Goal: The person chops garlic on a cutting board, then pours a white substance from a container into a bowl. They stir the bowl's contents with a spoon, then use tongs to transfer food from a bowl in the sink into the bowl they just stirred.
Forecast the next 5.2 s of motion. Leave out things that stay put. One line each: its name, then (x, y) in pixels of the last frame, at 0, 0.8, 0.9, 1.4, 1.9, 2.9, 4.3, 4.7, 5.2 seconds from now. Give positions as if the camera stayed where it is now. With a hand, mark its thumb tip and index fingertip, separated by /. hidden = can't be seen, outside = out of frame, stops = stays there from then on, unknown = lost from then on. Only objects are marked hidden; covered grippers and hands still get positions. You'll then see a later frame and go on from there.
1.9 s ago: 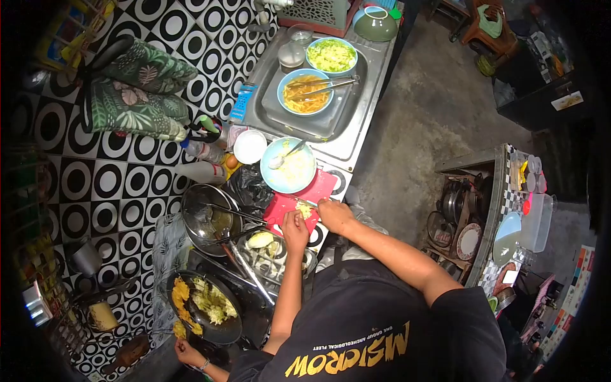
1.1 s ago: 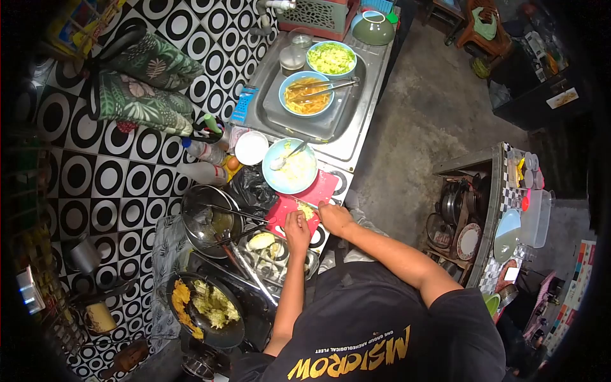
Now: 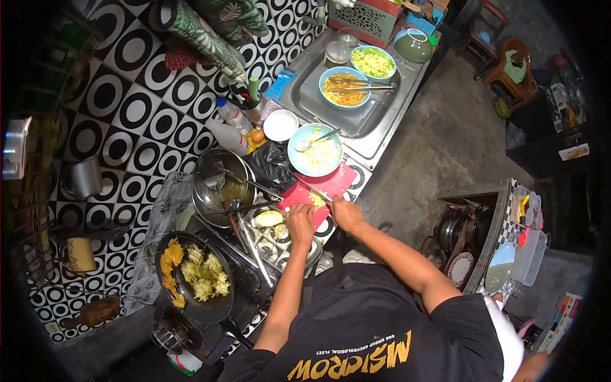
kitchen knife: (316, 190) (309, 188) (309, 188) (310, 198) (323, 202) (318, 196) (313, 198) stops
left hand: (312, 209)/(312, 207) (313, 211)/(311, 208) (318, 211)/(310, 208) (322, 207)/(312, 208) (324, 214)/(322, 213) (325, 213)/(322, 212) (315, 211)/(313, 209) (315, 212)/(311, 210) (320, 211)/(311, 208)
right hand: (329, 204)/(337, 205) (326, 190)/(335, 187) (326, 188)/(334, 185) (328, 190)/(335, 184) (336, 191)/(339, 184) (335, 188)/(336, 183) (330, 192)/(336, 189) stops

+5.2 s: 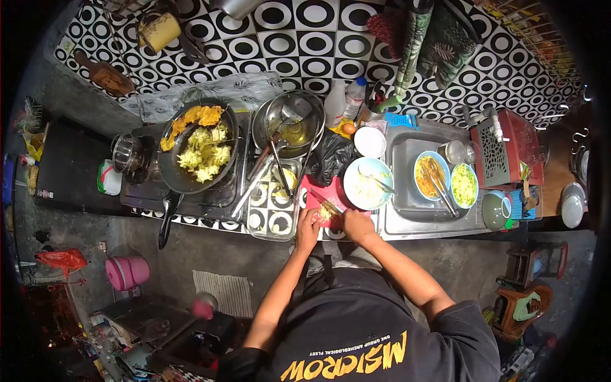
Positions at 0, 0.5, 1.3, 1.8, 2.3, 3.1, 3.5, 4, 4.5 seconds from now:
kitchen knife: (327, 204) (330, 205) (339, 205) (342, 204) (342, 206) (348, 209) (344, 206) (331, 217) (326, 212)
left hand: (322, 219)/(319, 210) (322, 219)/(320, 210) (320, 217)/(321, 211) (332, 222)/(334, 207) (331, 219)/(334, 203) (323, 214)/(320, 200) (322, 222)/(320, 208) (315, 221)/(314, 215) (315, 218)/(314, 216)
right hand: (342, 215)/(349, 217) (344, 219)/(349, 220) (350, 219)/(354, 225) (355, 214)/(349, 232) (355, 216)/(349, 232) (363, 223)/(368, 228) (359, 220)/(364, 223) (346, 230)/(351, 232) (342, 224)/(346, 225)

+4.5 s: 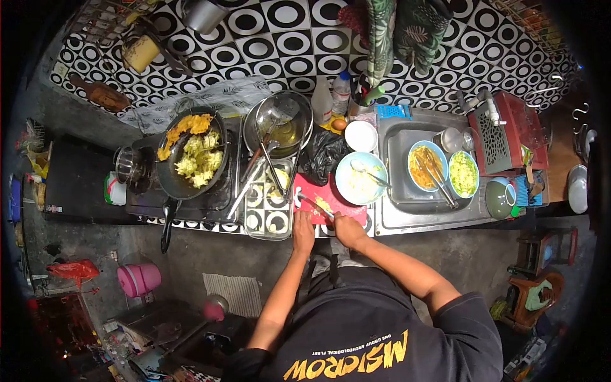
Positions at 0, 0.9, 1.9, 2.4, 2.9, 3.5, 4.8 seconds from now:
kitchen knife: (320, 209) (326, 207) (325, 205) (324, 206) (324, 204) (327, 200) (330, 202)
left hand: (309, 216)/(308, 214) (312, 215)/(311, 214) (313, 215)/(312, 211) (314, 214)/(312, 210) (313, 213)/(313, 210) (312, 215)/(310, 208) (319, 213)/(315, 203)
right hand: (336, 221)/(341, 221) (344, 218)/(348, 217) (343, 216)/(346, 217) (344, 217)/(347, 215) (339, 217)/(346, 221) (341, 213)/(351, 213) (340, 209)/(348, 216)

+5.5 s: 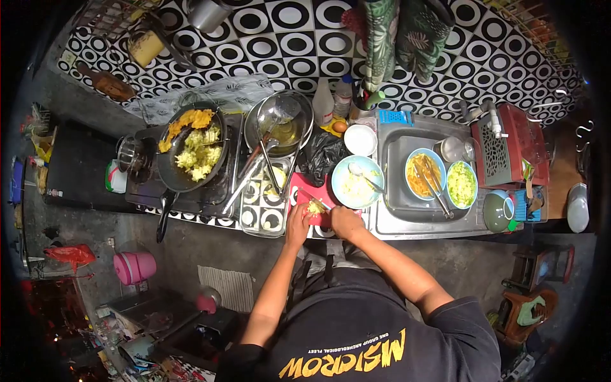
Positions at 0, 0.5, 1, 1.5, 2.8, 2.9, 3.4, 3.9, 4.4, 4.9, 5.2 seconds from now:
right hand: (331, 213)/(338, 217) (328, 216)/(336, 222) (324, 215)/(334, 219) (323, 210)/(332, 219) (330, 222)/(336, 219) (328, 222)/(336, 220) (331, 217)/(341, 221) (333, 220)/(342, 224) (331, 219)/(341, 223) (338, 215)/(348, 219) (341, 221)/(352, 223)

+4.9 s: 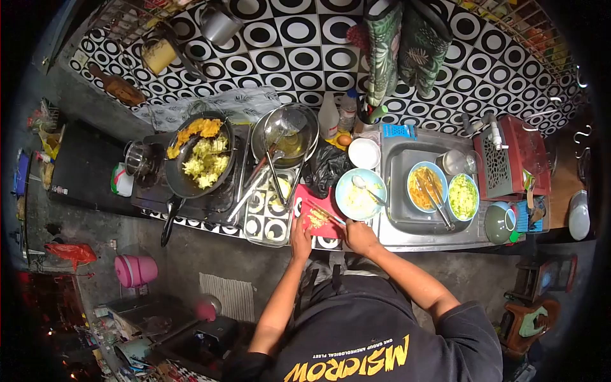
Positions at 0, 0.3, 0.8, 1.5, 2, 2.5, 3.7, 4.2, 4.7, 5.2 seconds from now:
kitchen knife: (327, 214) (330, 221) (340, 217) (328, 215) (325, 212) (323, 214) (331, 220) (326, 216) (330, 223) (318, 224)
right hand: (341, 227)/(351, 230) (344, 232)/(354, 234) (350, 230)/(358, 234) (338, 229)/(346, 235) (334, 226)/(343, 234) (335, 227)/(344, 233) (344, 232)/(348, 232) (342, 230)/(349, 231) (345, 236)/(353, 235) (331, 238)/(337, 239)

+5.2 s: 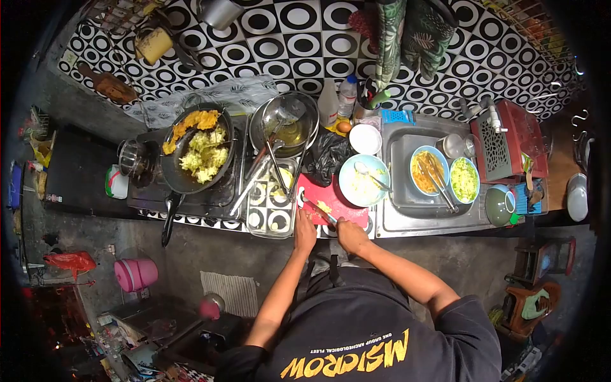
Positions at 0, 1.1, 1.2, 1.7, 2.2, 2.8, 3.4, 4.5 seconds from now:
kitchen knife: (323, 212) (323, 206) (322, 207) (324, 205) (327, 209) (339, 206) (323, 202) (336, 205)
right hand: (337, 226)/(343, 227) (339, 219)/(345, 219) (339, 219)/(344, 218) (346, 221)/(347, 217) (342, 220)/(350, 217) (353, 218)/(361, 216) (332, 215)/(340, 221) (350, 226)/(357, 224)

